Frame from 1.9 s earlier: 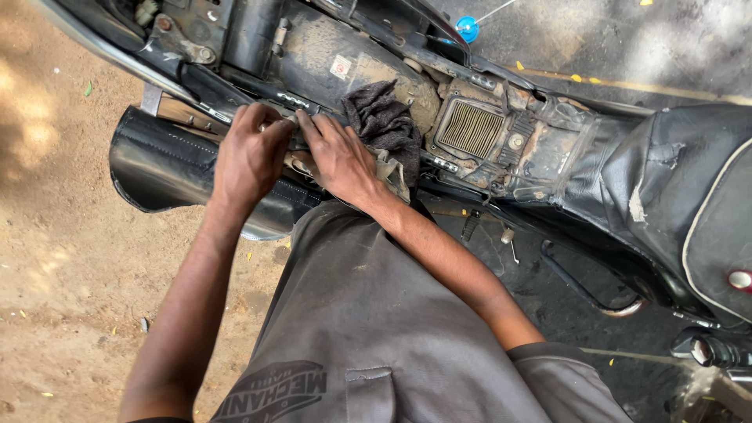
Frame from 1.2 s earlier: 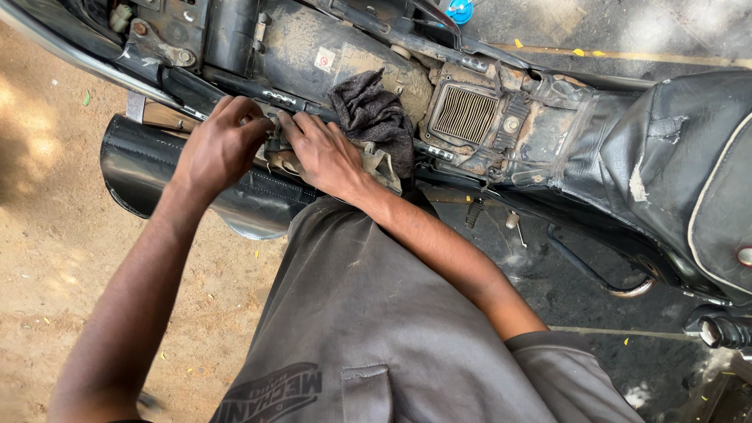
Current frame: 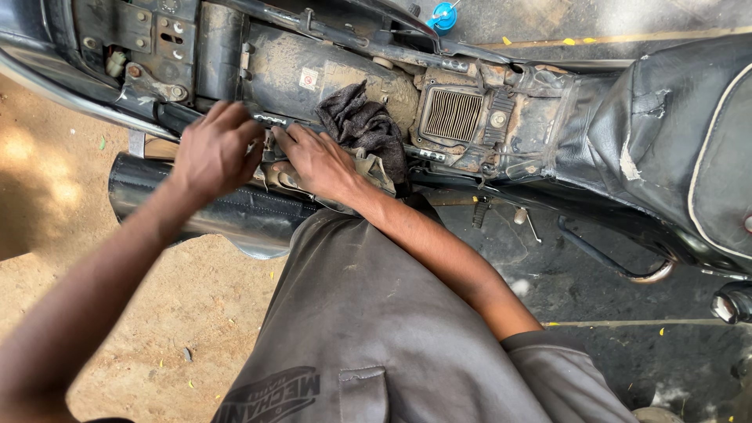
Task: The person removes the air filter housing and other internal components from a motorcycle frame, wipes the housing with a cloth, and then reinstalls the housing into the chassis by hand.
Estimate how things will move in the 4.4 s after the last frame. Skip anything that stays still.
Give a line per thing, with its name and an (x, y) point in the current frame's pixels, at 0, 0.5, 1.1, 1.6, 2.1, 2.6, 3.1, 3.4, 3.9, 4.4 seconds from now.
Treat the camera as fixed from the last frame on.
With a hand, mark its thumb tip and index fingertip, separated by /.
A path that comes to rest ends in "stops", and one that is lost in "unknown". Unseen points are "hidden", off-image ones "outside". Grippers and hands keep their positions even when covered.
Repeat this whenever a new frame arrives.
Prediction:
dusty black plastic air filter housing cover: (328, 176) (323, 176) (324, 186) (343, 189) (316, 181) (307, 173) (302, 181) (305, 181) stops
left hand: (259, 143)/(256, 135) (265, 151)/(254, 150) (276, 144)/(270, 150) (296, 161)/(281, 162) (221, 230)/(207, 226) (273, 187)/(265, 175) (279, 182)/(271, 167) (288, 177)/(263, 135) (288, 174)/(265, 136) (288, 178)/(257, 147)
right hand: (275, 170)/(280, 129) (290, 166)/(276, 129) (305, 167)/(282, 135) (318, 173)/(292, 141) (290, 177)/(290, 135) (294, 179)/(276, 129) (292, 181)/(276, 129) (297, 181)/(284, 131) (298, 174)/(283, 130) (297, 170)/(270, 135)

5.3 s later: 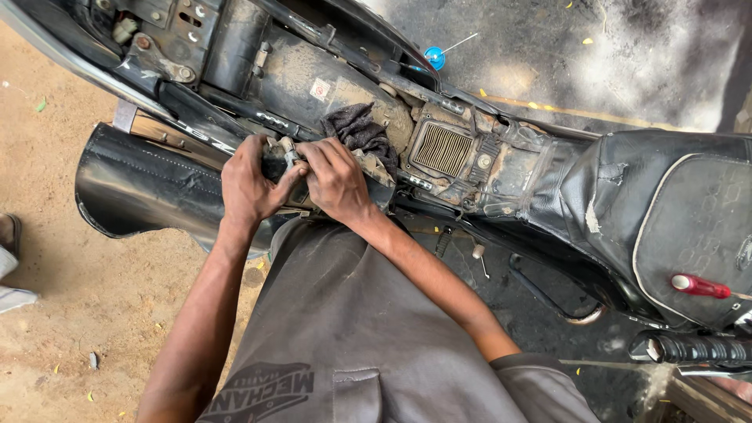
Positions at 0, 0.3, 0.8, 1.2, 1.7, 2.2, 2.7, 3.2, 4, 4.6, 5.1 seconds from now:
dusty black plastic air filter housing cover: (320, 182) (320, 183) (321, 183) (319, 183) (321, 185) (321, 188) (335, 202) (347, 221) (327, 184) (338, 197) (339, 192)
left hand: (306, 167)/(271, 145) (308, 166)/(274, 145) (308, 165)/(270, 151) (294, 161)/(263, 152) (294, 159)/(258, 161) (303, 173)/(276, 165) (332, 208)/(298, 176) (353, 238)/(315, 193) (224, 218)/(205, 177) (328, 216)/(328, 148) (318, 198)/(324, 140)
right hand: (310, 162)/(303, 146) (312, 166)/(307, 148) (306, 163)/(307, 149) (298, 165)/(288, 126) (295, 172)/(282, 132) (309, 183)/(296, 151) (323, 217)/(316, 170) (339, 240)/(339, 190) (415, 236)/(403, 134) (341, 224)/(351, 161) (373, 210)/(348, 144)

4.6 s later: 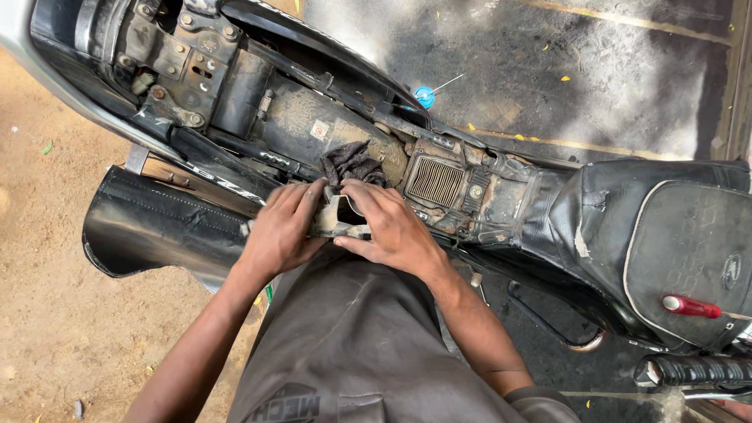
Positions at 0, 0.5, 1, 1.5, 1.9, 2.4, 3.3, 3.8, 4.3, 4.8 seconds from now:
dusty black plastic air filter housing cover: (335, 219) (336, 213) (331, 213) (338, 204) (322, 175) (339, 184) (340, 204) (350, 230) (351, 233) (356, 235)
left hand: (327, 238)/(324, 175) (316, 220)/(321, 167) (314, 220)/(319, 172) (325, 205)/(324, 164) (288, 164)/(276, 126) (303, 170)/(297, 152) (328, 246)/(328, 199) (340, 250)/(342, 214) (333, 238)/(339, 218) (341, 244)/(352, 217)
right hand: (339, 244)/(346, 185) (368, 229)/(343, 169) (367, 231)/(339, 178) (369, 208)/(344, 175) (436, 156)/(404, 118) (372, 174)/(382, 130) (361, 222)/(362, 184) (353, 242)/(359, 198) (370, 241)/(361, 206) (362, 243)/(362, 205)

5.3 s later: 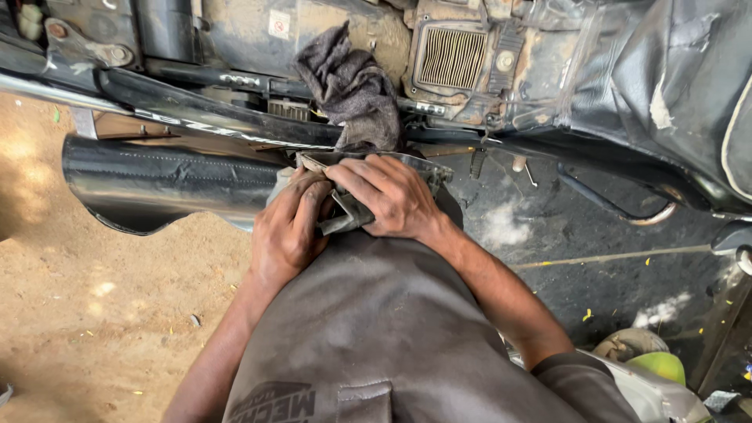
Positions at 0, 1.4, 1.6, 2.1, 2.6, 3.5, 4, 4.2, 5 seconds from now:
dusty black plastic air filter housing cover: (338, 194) (373, 202) (381, 201) (333, 206) (242, 138) (296, 165) (309, 158) (306, 159) (321, 140)
left hand: (325, 202)/(325, 179) (357, 234)/(344, 199) (366, 233)/(355, 201) (319, 222)/(307, 196) (332, 203)/(322, 169) (231, 161)/(236, 121) (227, 127)/(256, 136) (209, 154)/(261, 130) (225, 116)/(278, 110)
right hand: (351, 207)/(332, 165) (386, 175)/(380, 136) (401, 164)/(390, 135) (365, 194)/(334, 156) (306, 142)/(267, 101) (312, 108)/(313, 86) (327, 120)/(335, 107) (334, 115)/(338, 98) (348, 101)/(353, 91)

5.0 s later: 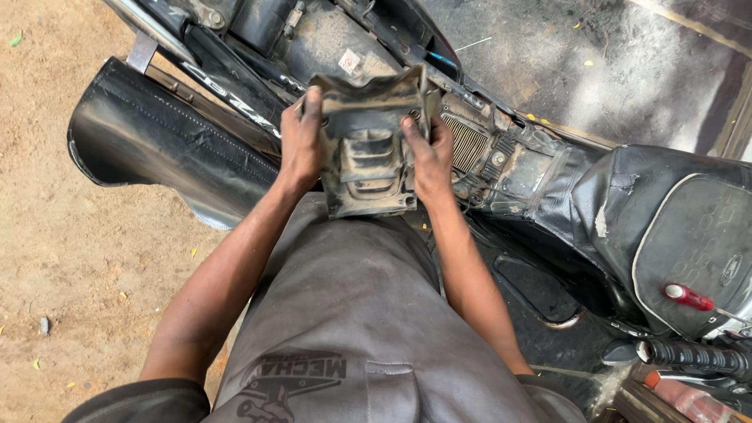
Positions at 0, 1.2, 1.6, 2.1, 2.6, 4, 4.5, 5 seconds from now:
dusty black plastic air filter housing cover: (369, 147) (380, 128) (386, 130) (402, 141) (385, 138) (410, 154) stops
left hand: (313, 97)/(337, 113) (335, 135)/(340, 150) (346, 134)/(347, 154) (367, 143)/(357, 155) (349, 138)/(350, 173) (384, 170)/(387, 174) (382, 178)/(370, 192) (384, 177)/(384, 190)
right hand: (404, 124)/(403, 120) (420, 154)/(407, 184) (421, 156)/(401, 155) (424, 178)/(411, 174) (419, 169)/(425, 161) (394, 174)/(396, 164) (383, 199)/(384, 197) (428, 193)/(431, 183)

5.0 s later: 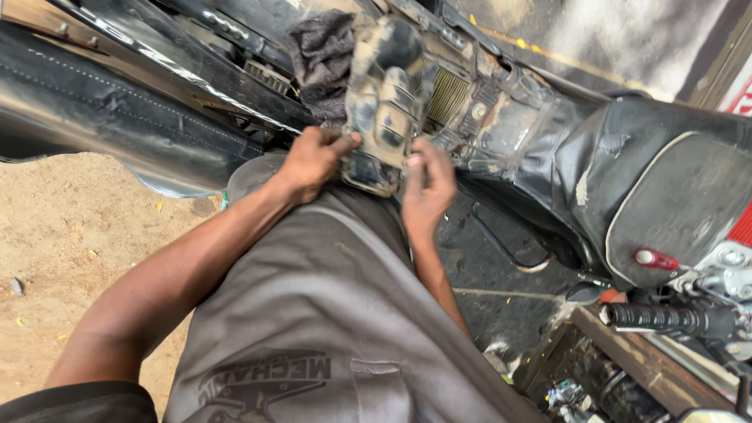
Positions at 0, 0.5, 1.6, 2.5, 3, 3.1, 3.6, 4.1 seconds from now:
dusty black plastic air filter housing cover: (385, 106) (340, 75) (293, 54) (284, 53) (283, 71) (282, 74) (267, 67) (265, 59)
left hand: (359, 137)/(360, 151) (300, 139)/(311, 135) (312, 126)/(304, 92) (307, 158)/(282, 85) (266, 150)/(253, 92) (265, 147)/(254, 88) (248, 130)/(232, 87) (245, 116)/(214, 95)
right hand: (410, 157)/(414, 145) (398, 128)/(370, 129) (325, 140)/(314, 113) (299, 136)/(285, 129) (294, 151)/(304, 74) (290, 152)/(279, 69) (270, 137)/(240, 70) (263, 130)/(235, 71)

